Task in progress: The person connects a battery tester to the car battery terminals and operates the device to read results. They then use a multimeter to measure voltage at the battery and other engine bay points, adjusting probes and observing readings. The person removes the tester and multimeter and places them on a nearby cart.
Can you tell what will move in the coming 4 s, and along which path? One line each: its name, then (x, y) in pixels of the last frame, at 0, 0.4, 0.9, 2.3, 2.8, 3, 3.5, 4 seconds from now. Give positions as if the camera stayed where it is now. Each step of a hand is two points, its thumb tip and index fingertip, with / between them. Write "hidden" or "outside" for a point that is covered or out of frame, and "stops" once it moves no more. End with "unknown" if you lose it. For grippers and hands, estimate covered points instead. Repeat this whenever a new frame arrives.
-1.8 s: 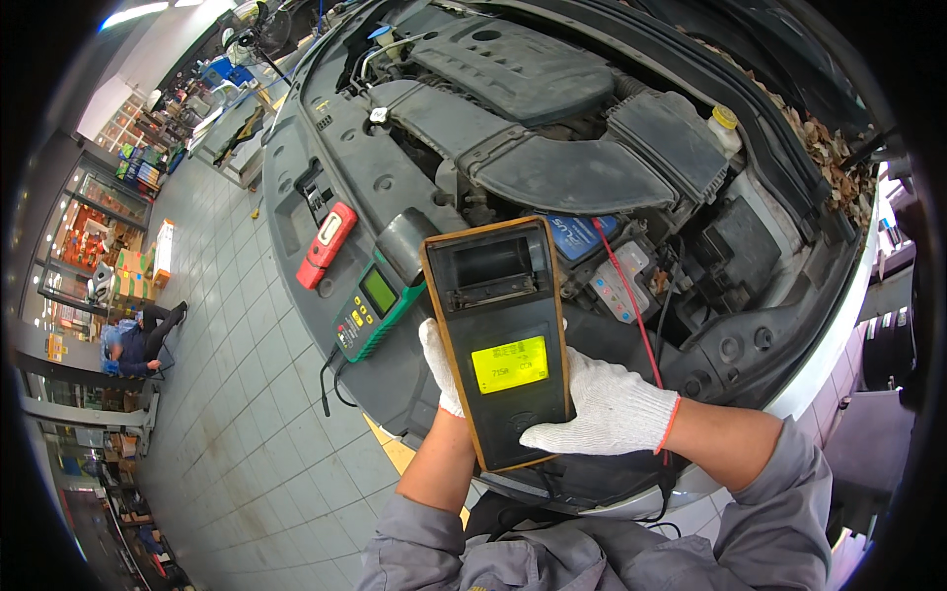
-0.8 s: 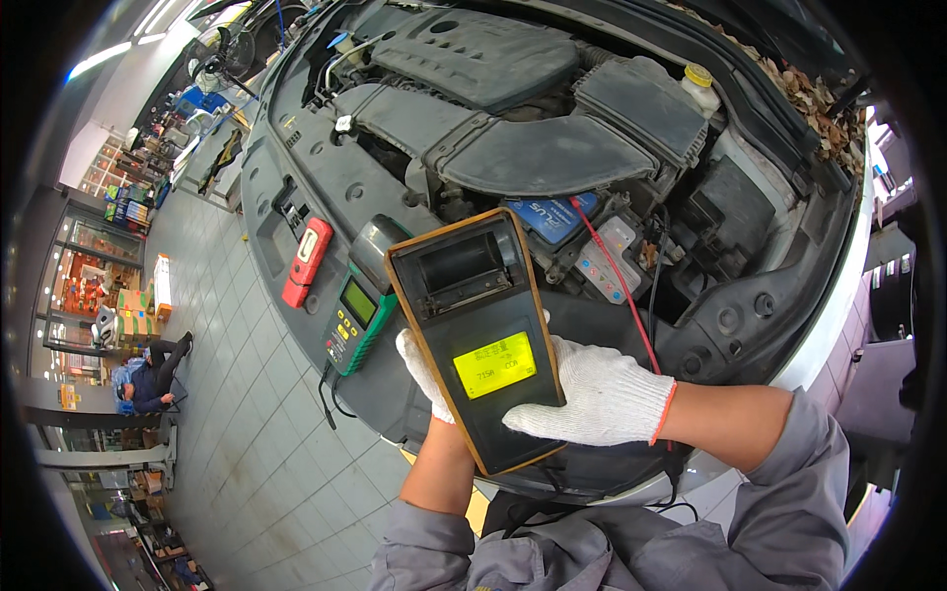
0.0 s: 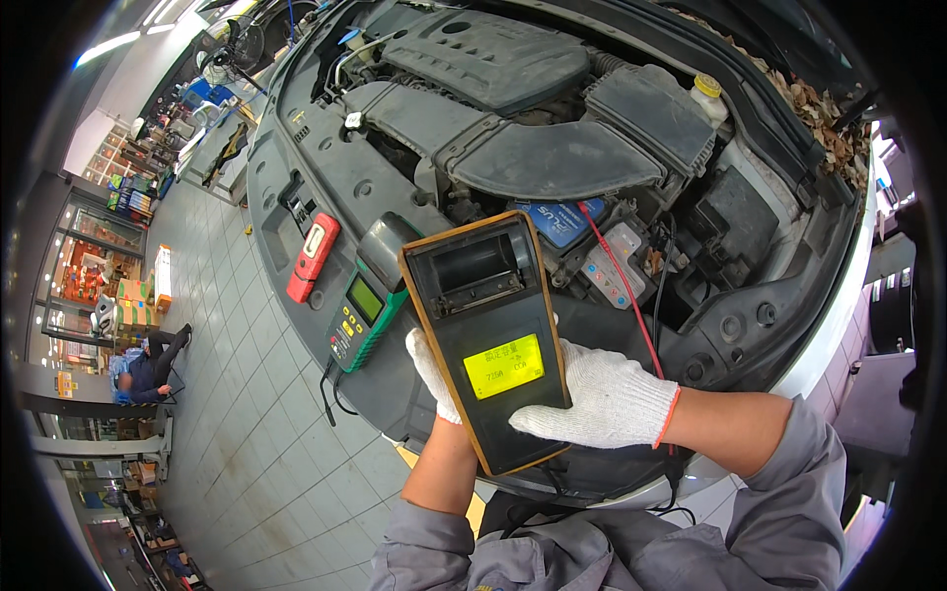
black and orange battery tester: (491, 343) (492, 343) (492, 344) (489, 344) (491, 343) (499, 342) (502, 338) (476, 360)
left hand: (398, 330)/(495, 280) (392, 328)/(489, 280) (395, 329)/(495, 278) (393, 319)/(493, 273) (403, 319)/(487, 279) (411, 315)/(477, 278) (429, 345)/(441, 329) (406, 376)/(402, 372)
right hand: (517, 422)/(526, 360) (517, 422)/(527, 360) (518, 421)/(530, 362) (537, 449)/(529, 353) (532, 422)/(523, 364) (533, 410)/(515, 352) (543, 389)/(511, 340) (533, 417)/(489, 353)

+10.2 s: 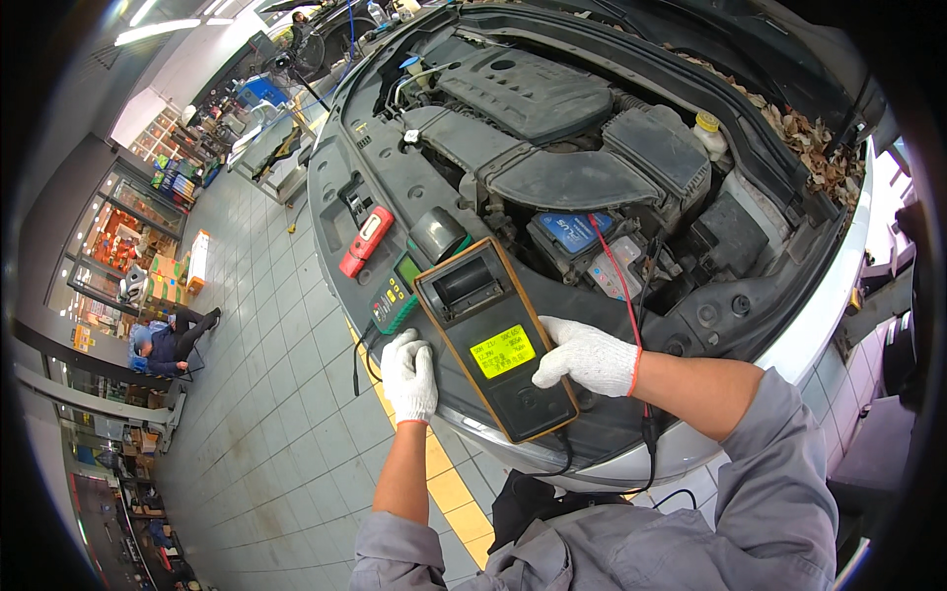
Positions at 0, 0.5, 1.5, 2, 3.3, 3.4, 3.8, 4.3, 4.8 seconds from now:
black and orange battery tester: (496, 341) (496, 342) (495, 341) (497, 340) (525, 333) stops
right hand: (540, 380)/(514, 339) (539, 380)/(512, 339) (535, 378)/(513, 342) (521, 371)/(506, 348) (531, 331)/(562, 347) (532, 330)/(564, 346) (573, 351)/(582, 337) (655, 361)/(662, 340) (688, 349)/(686, 339)

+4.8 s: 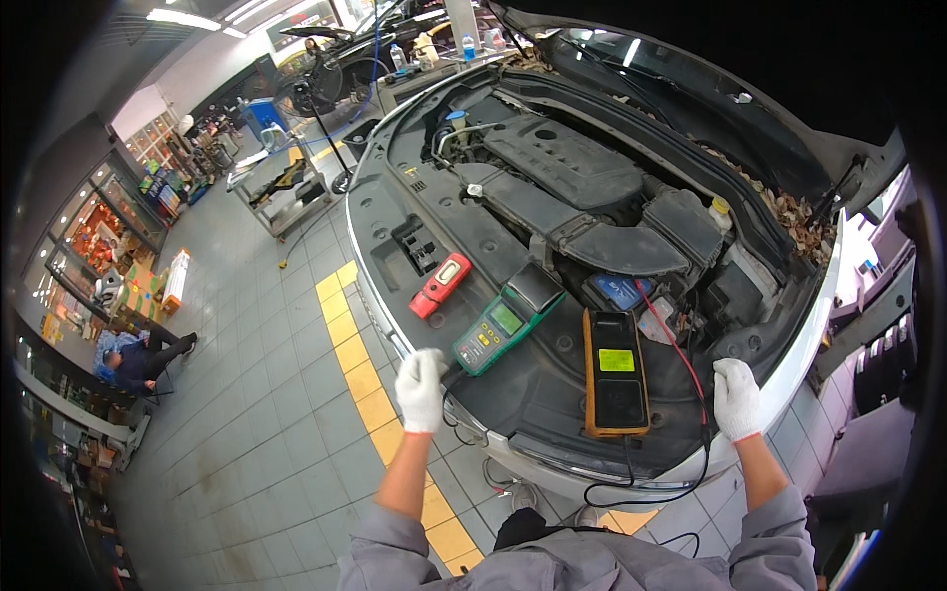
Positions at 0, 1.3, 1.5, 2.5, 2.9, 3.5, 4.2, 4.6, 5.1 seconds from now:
green battery tester: (507, 319) (527, 347) (530, 347) (531, 343) (530, 343) (531, 345) (427, 358) (431, 419) (339, 382)
red copper-jaw clamp with red lead: (639, 287) (639, 287) (639, 287) (639, 287) (640, 289) (670, 270) (494, 304) (501, 316) (501, 316)
black copper-jaw clamp with black lead: (690, 309) (690, 309) (690, 307) (654, 296) (646, 295) (669, 265) (492, 300) (552, 303) (552, 303)
left hand: (435, 358)/(440, 357) (533, 390)/(502, 345) (532, 389)/(501, 348) (533, 387)/(503, 348) (531, 390)/(501, 349) (529, 388)/(500, 347) (451, 395)/(419, 379) (434, 469)/(445, 429) (305, 412)/(345, 396)
right hand: (721, 376)/(720, 369) (713, 320)/(722, 316) (686, 308)/(700, 306) (642, 288)/(660, 284) (632, 286)/(648, 278) (657, 280)/(679, 270) (502, 311)/(513, 288) (500, 514)/(493, 455) (531, 552)/(530, 548)

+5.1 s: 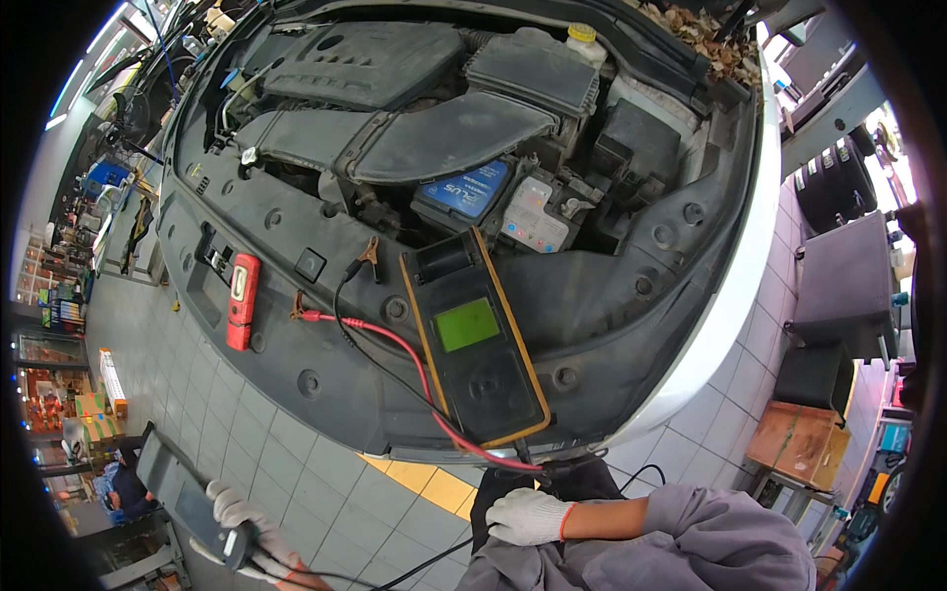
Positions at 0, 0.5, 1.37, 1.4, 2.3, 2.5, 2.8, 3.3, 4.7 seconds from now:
green battery tester: (189, 495) (298, 507) (329, 528) (327, 534) outside hidden outside outside (693, 268)
red silver-jaw clamp with black lead: hidden hidden hidden hidden hidden hidden hidden (761, 354) (862, 329)
left hand: (197, 525)/(212, 492) (277, 531)/(314, 515) (315, 558)/(345, 528) (315, 566)/(340, 535) unknown
right hand: (497, 530)/(496, 522) (458, 524)/(458, 518) (423, 551)/(437, 543) (418, 553)/(435, 546) (527, 477)/(530, 468) (562, 477)/(577, 467) (669, 457)/(665, 448) (877, 294)/(875, 297) (862, 341)/(858, 339)

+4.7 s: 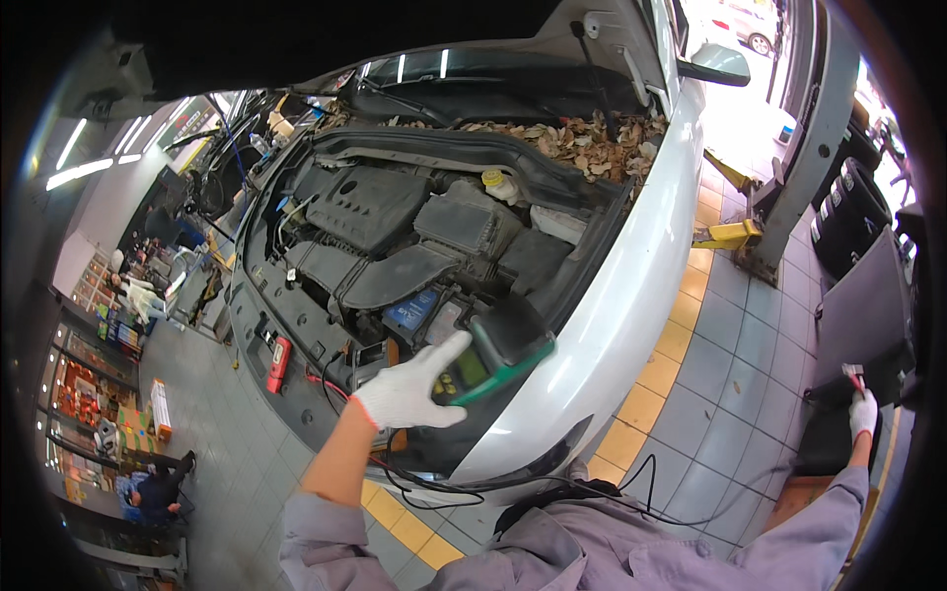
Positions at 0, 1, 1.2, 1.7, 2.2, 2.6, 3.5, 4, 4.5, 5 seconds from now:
green battery tester: (485, 359) (482, 373) (467, 386) stops
red silver-jaw clamp with black lead: (855, 378) (493, 387) (478, 421) (435, 448) (439, 453) (456, 442) (484, 460) (486, 451) (480, 380) (478, 392)
black silver-jaw clamp with black lead: (854, 371) (502, 346) (496, 380) (479, 449) (473, 437) (472, 289) (479, 309) (480, 313) (460, 321) (460, 321)
left hand: (455, 414)/(458, 337) (488, 424)/(451, 373) (483, 438)/(468, 395) (458, 452)/(455, 424) (463, 451)/(464, 423) (468, 425)/(468, 397) (486, 440)/(489, 423) (487, 427)/(493, 415) (501, 369)/(496, 358) (489, 391)/(474, 375)
right hand: (857, 392)/(852, 391) (532, 405)/(513, 388) (522, 435)/(495, 418) (504, 466)/(481, 442) (467, 460)/(460, 387) (500, 300)/(471, 271) (489, 309)/(486, 296) (489, 313)/(482, 303) (509, 381)/(466, 364) (499, 415)/(471, 386)

